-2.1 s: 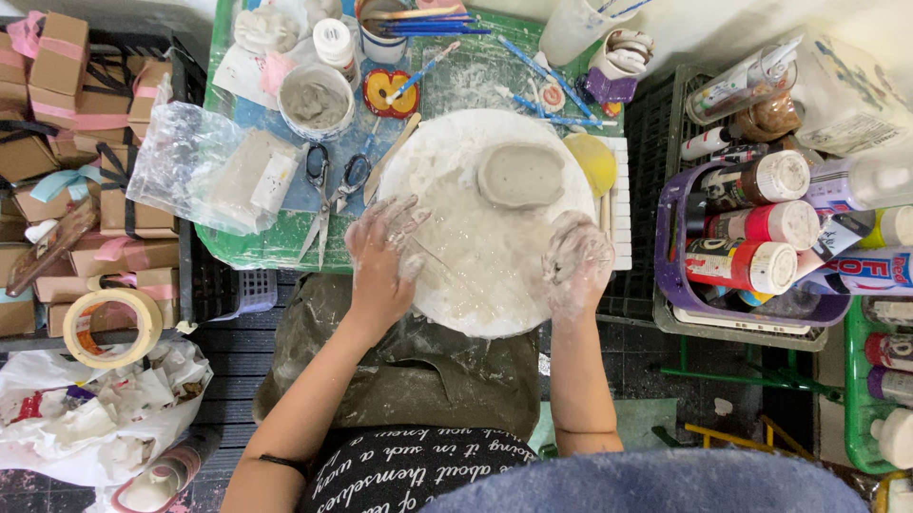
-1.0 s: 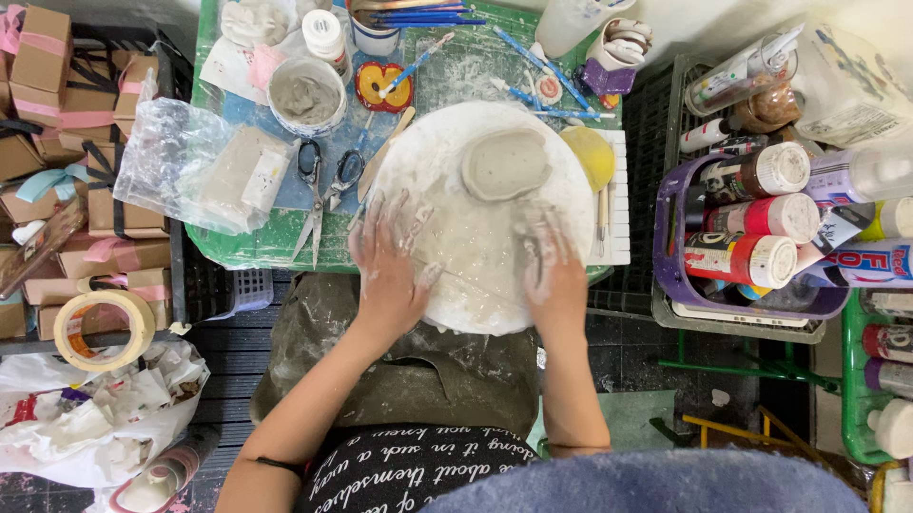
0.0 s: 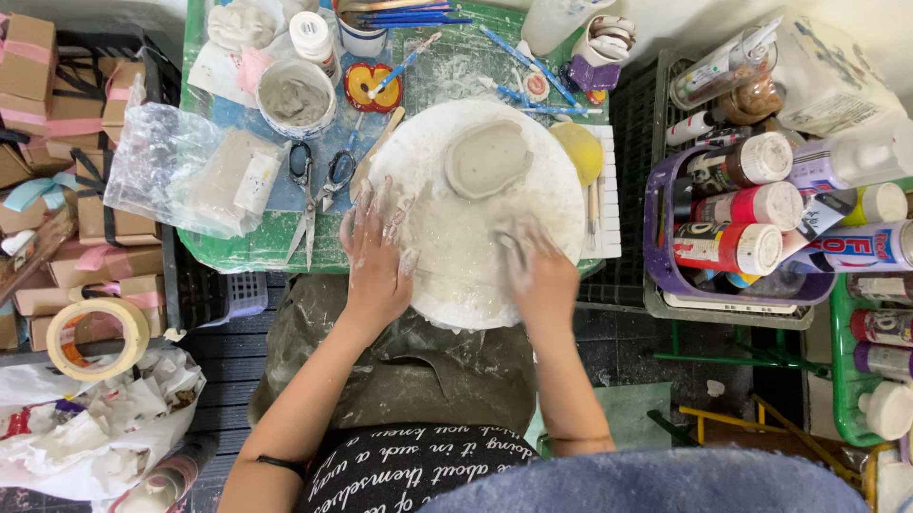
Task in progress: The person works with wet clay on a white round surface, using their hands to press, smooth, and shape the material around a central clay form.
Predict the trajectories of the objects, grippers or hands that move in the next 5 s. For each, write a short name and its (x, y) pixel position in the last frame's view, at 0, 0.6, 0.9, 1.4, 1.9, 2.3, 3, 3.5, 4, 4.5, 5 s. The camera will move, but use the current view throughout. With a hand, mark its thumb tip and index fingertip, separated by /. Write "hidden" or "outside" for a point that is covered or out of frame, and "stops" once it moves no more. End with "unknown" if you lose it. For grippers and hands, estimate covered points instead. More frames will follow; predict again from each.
left hand: (410, 253)/(407, 204) (411, 249)/(409, 202) (412, 251)/(409, 204) (416, 254)/(412, 208) (422, 260)/(412, 207) (417, 270)/(405, 206) (402, 265)/(407, 261) (403, 263)/(407, 255) (402, 266)/(417, 260) (406, 265)/(406, 244) (403, 257)/(402, 235)
right hand: (501, 249)/(506, 237) (493, 257)/(491, 244) (513, 238)/(516, 230) (499, 252)/(495, 244) (454, 284)/(447, 269) (453, 283)/(444, 263) (436, 245)/(430, 216) (439, 264)/(427, 229) (484, 279)/(482, 236) (460, 202)/(483, 177) (489, 211)/(481, 190)

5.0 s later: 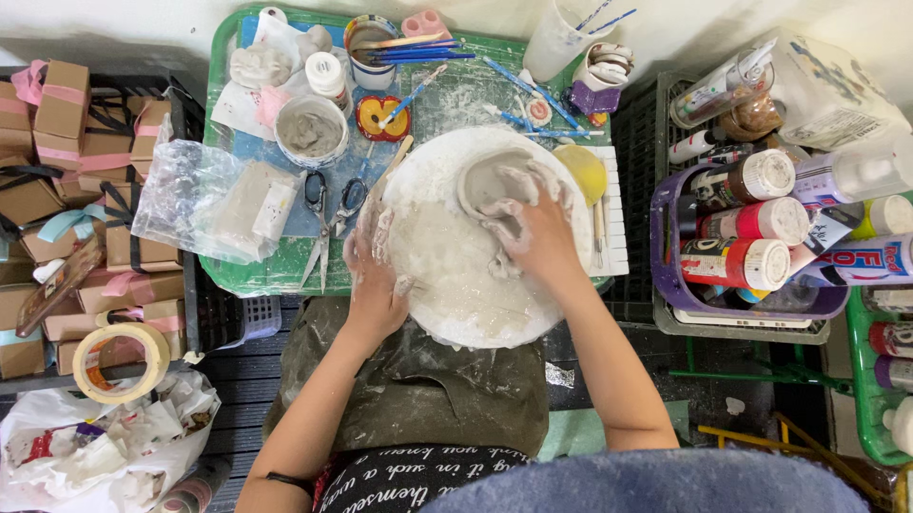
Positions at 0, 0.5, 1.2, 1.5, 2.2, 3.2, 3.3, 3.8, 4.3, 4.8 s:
left hand: (412, 276)/(411, 255) (415, 275)/(409, 249) (416, 275)/(410, 243) (413, 273)/(406, 244) (421, 271)/(405, 247) (476, 272)/(490, 255) (480, 272)/(493, 253) (478, 276)/(482, 255) (479, 283)/(473, 272) (442, 256)/(437, 250)
right hand: (494, 231)/(486, 211) (471, 215)/(488, 199) (525, 221)/(525, 204) (521, 218)/(517, 202) (548, 222)/(545, 201) (526, 276)/(524, 251) (520, 288)/(527, 254) (508, 285)/(514, 250) (503, 285)/(505, 259) (501, 280)/(496, 268)

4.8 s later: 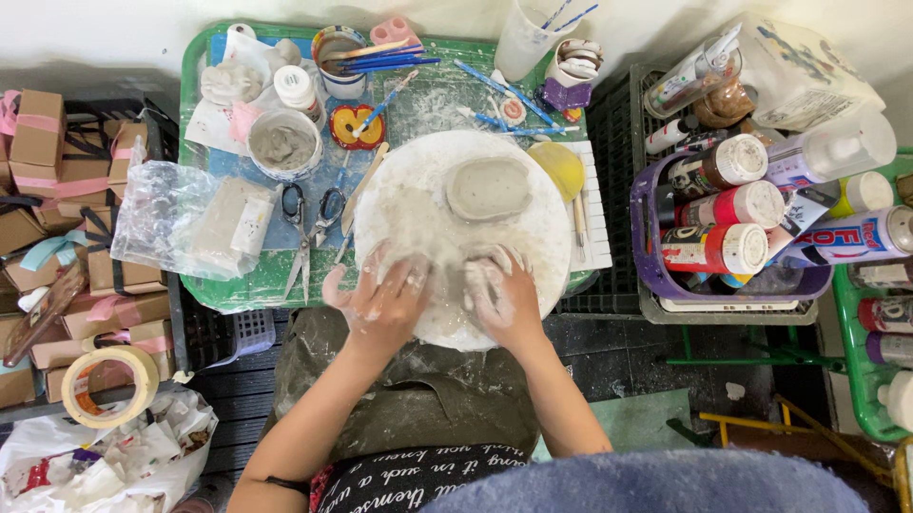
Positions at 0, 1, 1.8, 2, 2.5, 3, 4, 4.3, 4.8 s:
small wet clay lump: (479, 282) (498, 269) (497, 258) (491, 261) (483, 263) (534, 273) (522, 281) (461, 282) (497, 271)
left hand: (418, 261)/(412, 256) (425, 299)/(410, 273) (446, 303)/(432, 266) (481, 287)/(476, 250) (487, 310)/(483, 290) (425, 301)/(423, 263) (437, 297)/(425, 259) (453, 307)/(442, 272) (467, 317)/(447, 281)
right hand: (479, 281)/(475, 269) (491, 258)/(489, 246) (516, 245)/(496, 211) (546, 243)/(491, 211) (502, 256)/(490, 231) (579, 245)/(548, 283) (562, 238)/(543, 286) (498, 261)/(487, 257) (499, 252)/(489, 258)

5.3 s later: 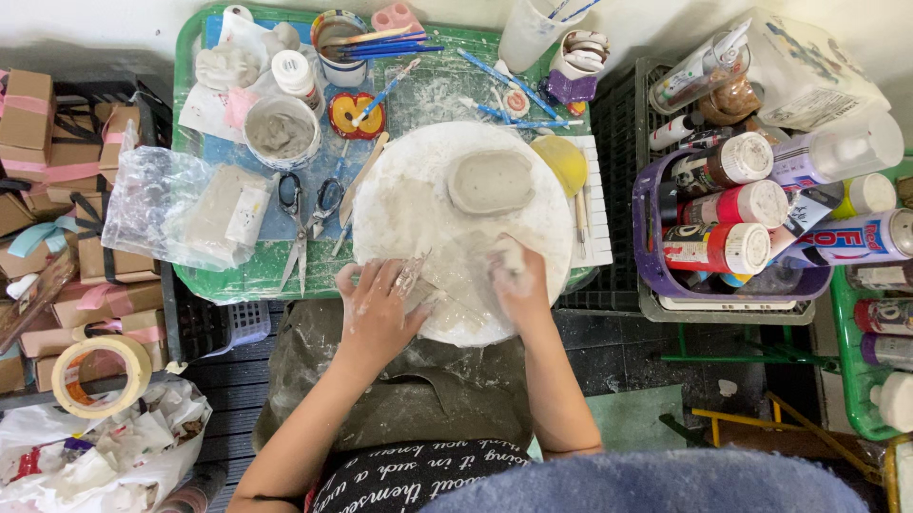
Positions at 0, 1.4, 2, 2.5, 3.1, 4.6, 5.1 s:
oval clay dish: (489, 182) (500, 187) (510, 194) (518, 204) (529, 215) (515, 262) (511, 261)
small wet clay lump: (508, 256) hidden (491, 178) stops
left hand: (430, 306)/(422, 262) (445, 238)/(446, 208) (460, 205)/(467, 189) (467, 208)/(463, 179) (493, 248)/(482, 209) (467, 320)/(464, 281) (463, 316)/(458, 283)
right hand: (493, 257)/(490, 253) (479, 224)/(482, 203) (512, 232)/(517, 221) (496, 237)/(505, 202) (502, 253)/(512, 206) (488, 295)/(486, 257) (477, 300)/(473, 260)

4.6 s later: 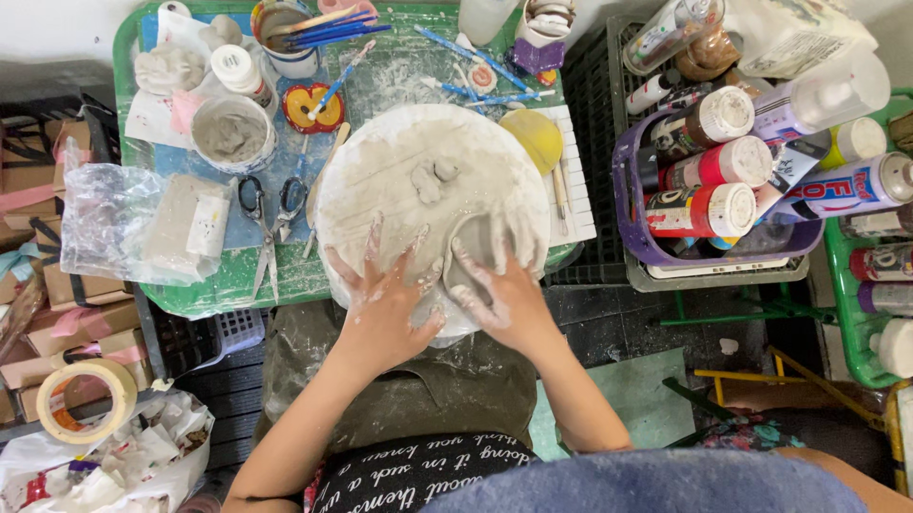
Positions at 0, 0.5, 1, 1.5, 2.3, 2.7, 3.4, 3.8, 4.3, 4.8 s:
oval clay dish: (485, 254) (479, 254) (482, 250) (484, 244) (491, 220) (489, 223) (496, 221) (494, 214) (495, 210) (497, 202)
left hand: (440, 319)/(434, 279) (435, 316)/(427, 282) (435, 323)/(434, 295) (430, 294)/(418, 281) (431, 285)/(415, 284) (431, 286)/(426, 270) (458, 285)/(460, 239) (479, 301)/(483, 259) (468, 294)/(470, 252) (462, 221)/(457, 180)
right hand: (460, 290)/(455, 251) (448, 298)/(440, 257) (464, 302)/(457, 267) (470, 297)/(465, 265) (479, 265)/(489, 266) (461, 247)/(474, 243) (503, 275)/(506, 263) (502, 273)/(510, 255) (539, 243)/(551, 218) (498, 181)/(516, 168)

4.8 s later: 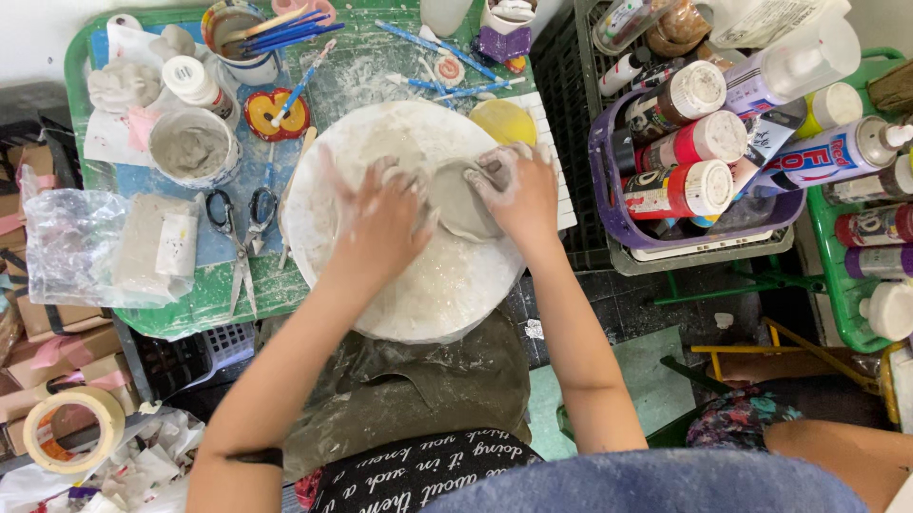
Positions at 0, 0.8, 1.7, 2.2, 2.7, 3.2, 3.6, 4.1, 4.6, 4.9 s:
oval clay dish: (469, 200) (465, 246) (460, 247) (465, 246) (444, 271) (430, 264) (425, 267) (421, 266) (409, 268) (407, 265)
left hand: (434, 221)/(426, 180) (446, 250)/(436, 205) (456, 279)/(430, 213) (458, 266)/(445, 190) (448, 267)/(444, 211) (430, 315)/(425, 261) (431, 317)/(423, 260) (430, 314)/(417, 263) (419, 309)/(407, 266) (416, 308)/(410, 259)
right hand: (469, 178)/(486, 163) (472, 256)/(471, 218) (476, 249)/(487, 200) (474, 215)/(496, 126) (470, 258)/(482, 186) (462, 254)/(461, 233) (446, 246)/(462, 241) (478, 256)/(475, 240) (462, 273)/(454, 239) (465, 288)/(451, 255)

